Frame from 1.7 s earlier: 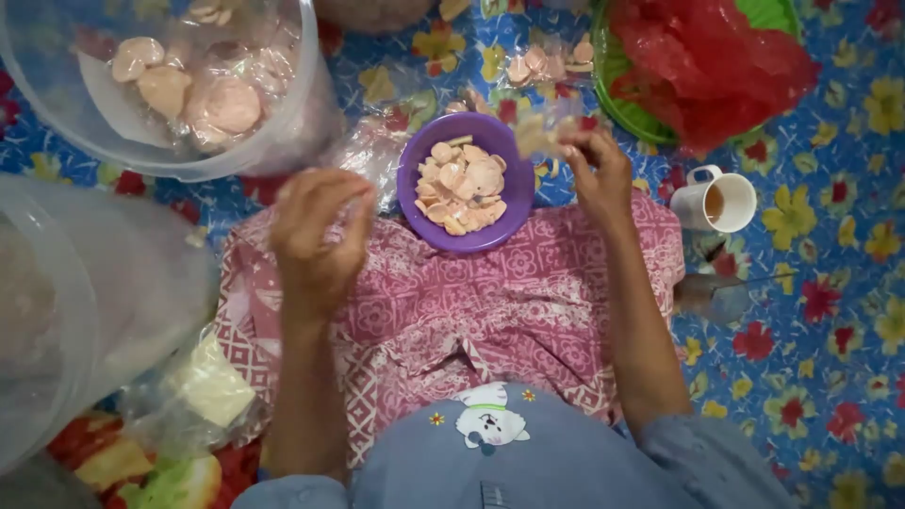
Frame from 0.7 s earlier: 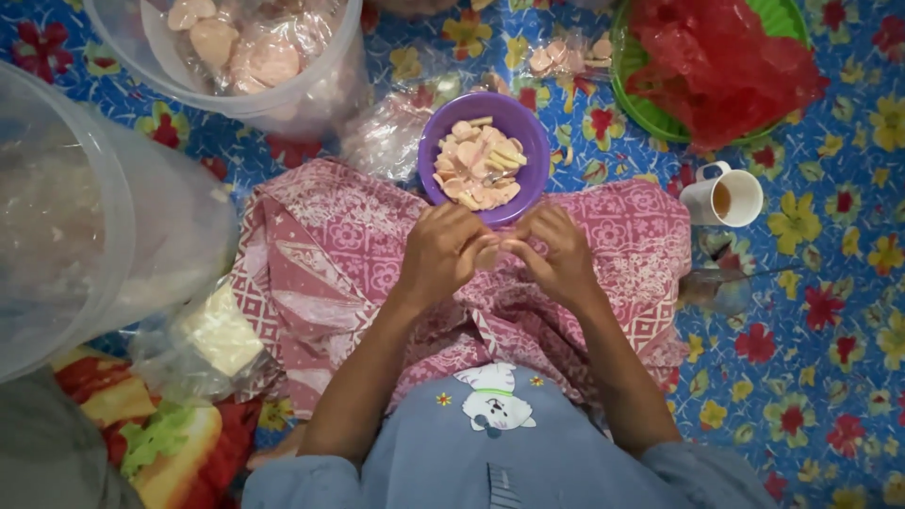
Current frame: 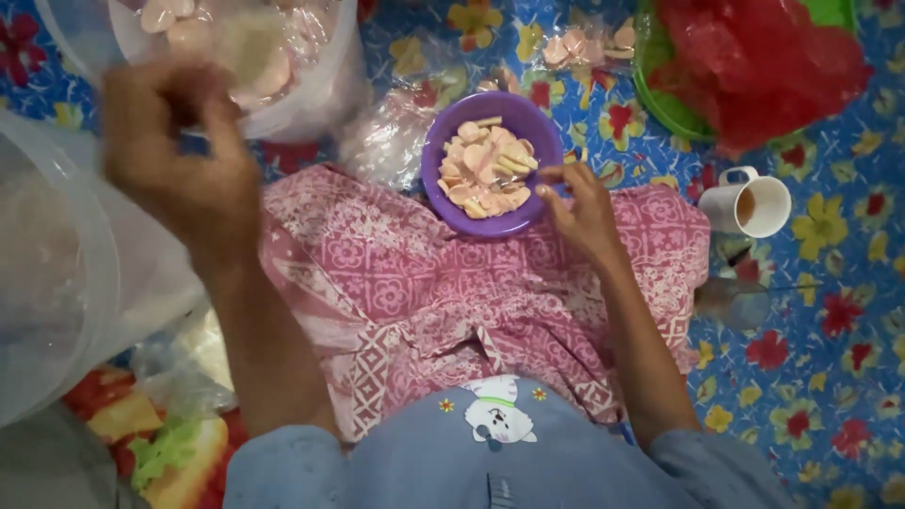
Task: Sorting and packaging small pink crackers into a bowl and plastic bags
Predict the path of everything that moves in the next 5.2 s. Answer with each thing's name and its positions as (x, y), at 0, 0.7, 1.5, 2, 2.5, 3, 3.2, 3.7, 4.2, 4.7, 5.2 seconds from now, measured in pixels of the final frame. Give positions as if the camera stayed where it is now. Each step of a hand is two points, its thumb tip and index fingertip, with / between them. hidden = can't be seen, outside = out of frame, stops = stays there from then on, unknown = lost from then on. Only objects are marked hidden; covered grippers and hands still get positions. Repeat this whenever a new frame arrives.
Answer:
small clear packet of yellowish crackers: (246, 51) (243, 26) outside stops
small clear packet of crackers: (511, 164) (495, 155) (490, 237) (490, 286) (344, 144) hidden hidden hidden hidden hidden hidden
small clear packet of pink crackers: hidden hidden hidden hidden hidden hidden hidden (467, 177) (467, 185) (464, 187) (470, 196)
left hand: (217, 66)/(211, 76) (354, 115)/(351, 89) (482, 221)/(483, 220) (485, 271)/(474, 274) (325, 158)/(319, 169) outside outside (458, 191)/(459, 184) (447, 193)/(449, 187) (465, 204)/(464, 167) (469, 205)/(463, 178)
right hand: (543, 190)/(539, 178) (496, 137)/(499, 132) (499, 219)/(500, 218) (500, 277)/(505, 272) (535, 236)/(539, 241) (526, 209)/(528, 213) (523, 200)/(524, 204) (484, 179)/(496, 158) (483, 185)/(491, 171) (480, 191)/(476, 170) (489, 198)/(488, 189)

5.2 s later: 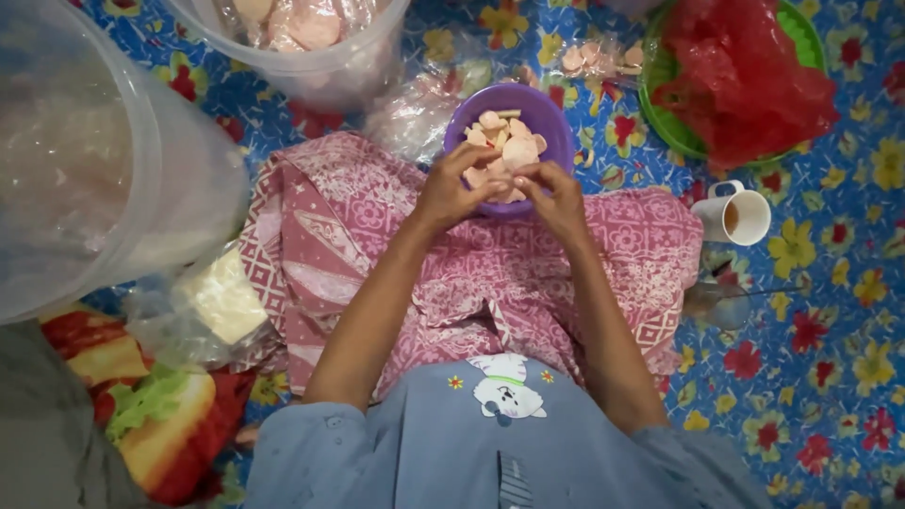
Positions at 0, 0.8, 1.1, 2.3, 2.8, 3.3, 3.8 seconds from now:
small clear packet of pink crackers: (502, 180) (508, 167) outside hidden hidden hidden hidden
small clear packet of pink crackers: hidden hidden hidden (524, 179) (523, 220) (505, 185) hidden
left hand: (502, 186)/(500, 159) (489, 144)/(485, 151) outside (519, 188)/(523, 163) (526, 224)/(521, 216) (490, 170)/(488, 182) outside
right hand: (517, 185)/(517, 176) (535, 172)/(541, 175) (577, 114)/(582, 103) (536, 181)/(556, 139) (522, 222)/(527, 220) (540, 211)/(547, 215) (615, 99)/(627, 82)

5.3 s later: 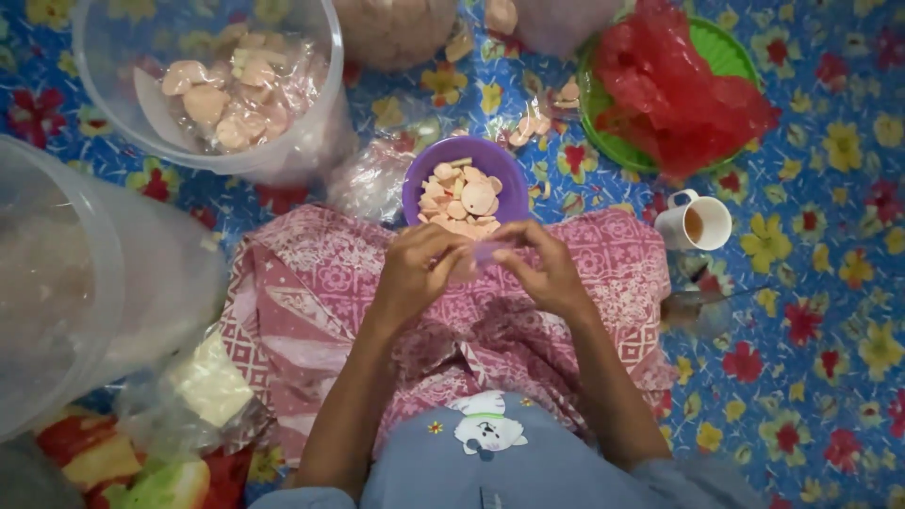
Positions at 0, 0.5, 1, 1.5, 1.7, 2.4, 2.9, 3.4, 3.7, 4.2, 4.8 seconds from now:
small clear packet of pink crackers: (475, 260) (479, 278) (441, 243) hidden hidden hidden hidden hidden hidden hidden hidden
small clear packet of pink crackers: (530, 126) (530, 126) (530, 126) (530, 126) (530, 126) (531, 98) (497, 174) (476, 254) (473, 263) (404, 164) hidden
left hand: (467, 252)/(467, 248) (476, 273)/(468, 276) (431, 228)/(426, 236) (231, 47)/outside (270, 59)/(257, 7) (325, 133)/(323, 108) (468, 195)/(455, 154) (477, 245)/(478, 239) (471, 246)/(464, 248) (371, 150)/(374, 163) (283, 33)/(280, 14)
right hand: (497, 255)/(496, 240) (484, 279)/(490, 276) (517, 247)/(523, 246) (554, 161)/(560, 147) (551, 127)/(558, 112) (546, 112)/(557, 107) (520, 186)/(532, 171) (488, 245)/(490, 237) (484, 255)/(490, 251) (523, 217)/(526, 216) (558, 116)/(565, 106)

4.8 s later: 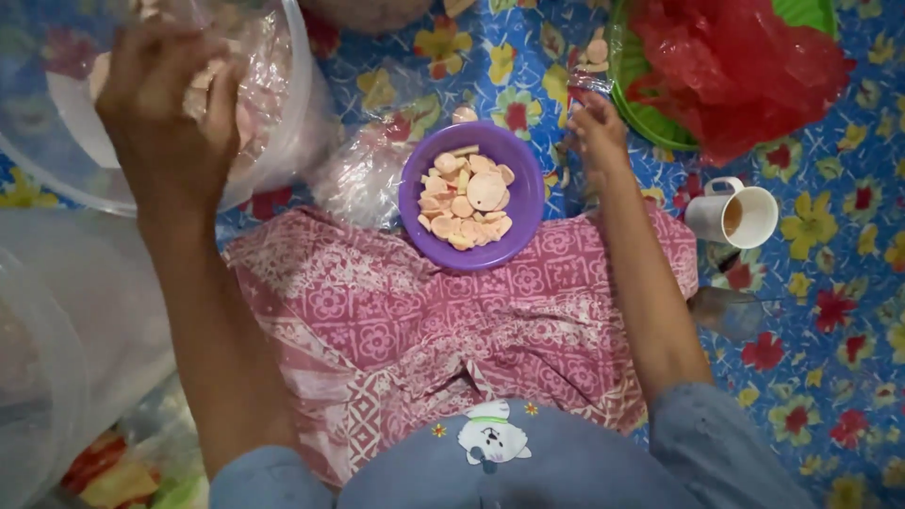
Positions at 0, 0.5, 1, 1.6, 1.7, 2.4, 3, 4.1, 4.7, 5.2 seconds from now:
small clear packet of crackers: (595, 54) (595, 87) (480, 245) (469, 281) (466, 281) (169, 106) stops
small clear packet of yellow cracker sticks: (458, 1) (458, 1) (458, 1) (458, 1) (458, 1) (458, 1) (458, 1) outside outside outside
left hand: (228, 69)/(218, 52) (314, 189)/(309, 175) (465, 271)/(462, 248) (454, 303)/(449, 303) (450, 301)/(445, 304) (237, 146)/(241, 155) (349, 197)/(345, 184) (389, 204)/(393, 195) stops
right hand: (576, 110)/(586, 93) (592, 102)/(607, 86) (499, 253)/(499, 243) (485, 301)/(490, 299) (487, 299)/(493, 295) (541, 178)/(542, 169) (463, 14)/outside outside (480, 5)/(486, 10) (481, 6)/(478, 16)

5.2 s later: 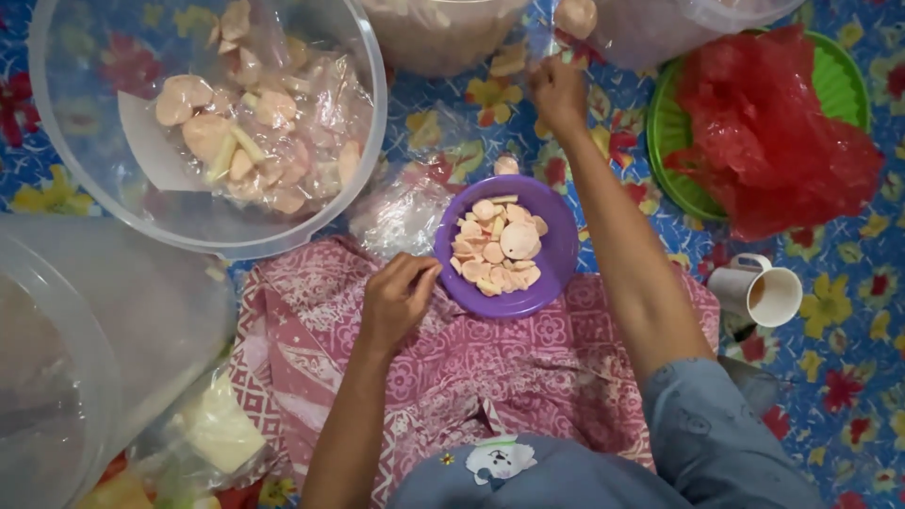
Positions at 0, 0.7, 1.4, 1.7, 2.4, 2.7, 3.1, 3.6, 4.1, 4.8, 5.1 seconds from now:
small clear packet of yellow cracker sticks: (511, 59) (506, 328) (500, 403) (496, 399) (341, 210) (242, 90) stops
small clear packet of round pink crackers: (574, 17) (574, 17) (574, 17) (574, 17) (574, 17) (574, 17) (574, 17) (583, 85) (506, 244) (509, 307) (480, 328)
left hand: (434, 272)/(436, 262) (503, 342)/(502, 315) (499, 394)/(496, 392) (495, 381)/(487, 385) (280, 131)/(256, 84) (292, 225)/(285, 206) (233, 96)/(237, 30) (283, 84)/(290, 30) (463, 277)/(454, 222) (496, 346)/(483, 344) (459, 345)/(455, 342)
right hand: (536, 71)/(532, 78) (525, 338)/(531, 335) (511, 400)/(518, 394) (520, 389)/(527, 386) (583, 240)/(586, 231) (590, 92)/(599, 71) (582, 73)/(584, 48) (591, 111)/(598, 105) (543, 281)/(547, 272) (525, 344)/(529, 338) (550, 335)/(549, 336)

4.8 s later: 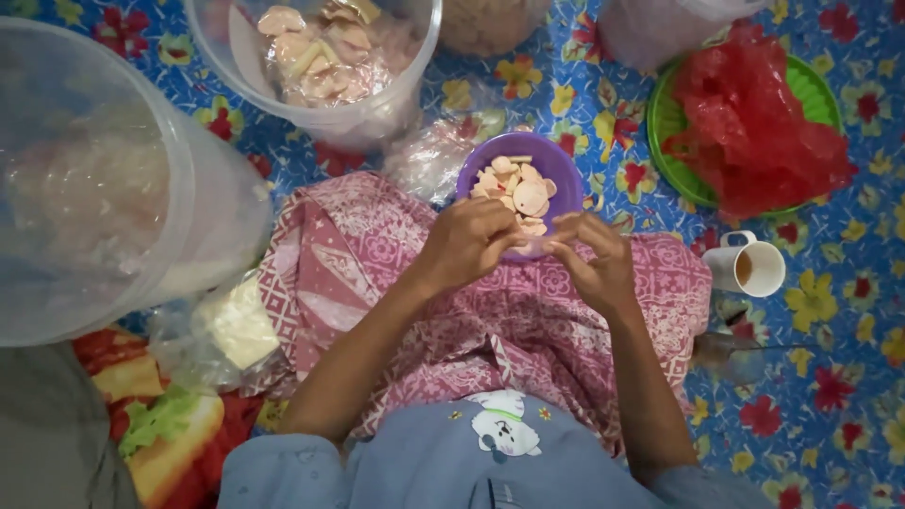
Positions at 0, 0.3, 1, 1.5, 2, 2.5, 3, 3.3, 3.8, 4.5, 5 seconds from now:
small clear packet of round pink crackers: (529, 238) (504, 243) hidden hidden hidden hidden hidden hidden hidden hidden hidden
empty clear plastic bag: hidden hidden hidden hidden hidden (434, 156) (426, 159) (445, 171) (474, 214) (480, 200) (505, 191)
left hand: (522, 239)/(510, 239) (494, 220)/(491, 218) (282, 32)/outside (329, 111)/(311, 90) (347, 49)/(333, 50) (437, 189)/(430, 170) (402, 159)/(403, 157) (421, 180)/(424, 187) (449, 209)/(449, 216) (435, 186)/(439, 192) (423, 183)/(406, 153)
right hand: (546, 245)/(550, 241) (569, 242)/(567, 245) (553, 243)/(553, 236) (549, 243)/(548, 237) (546, 245)/(547, 238) (540, 253)/(540, 247) (539, 254)/(541, 249) (540, 246)/(540, 231) (525, 202)/(528, 181) (519, 208)/(524, 206) (560, 205)/(559, 204)

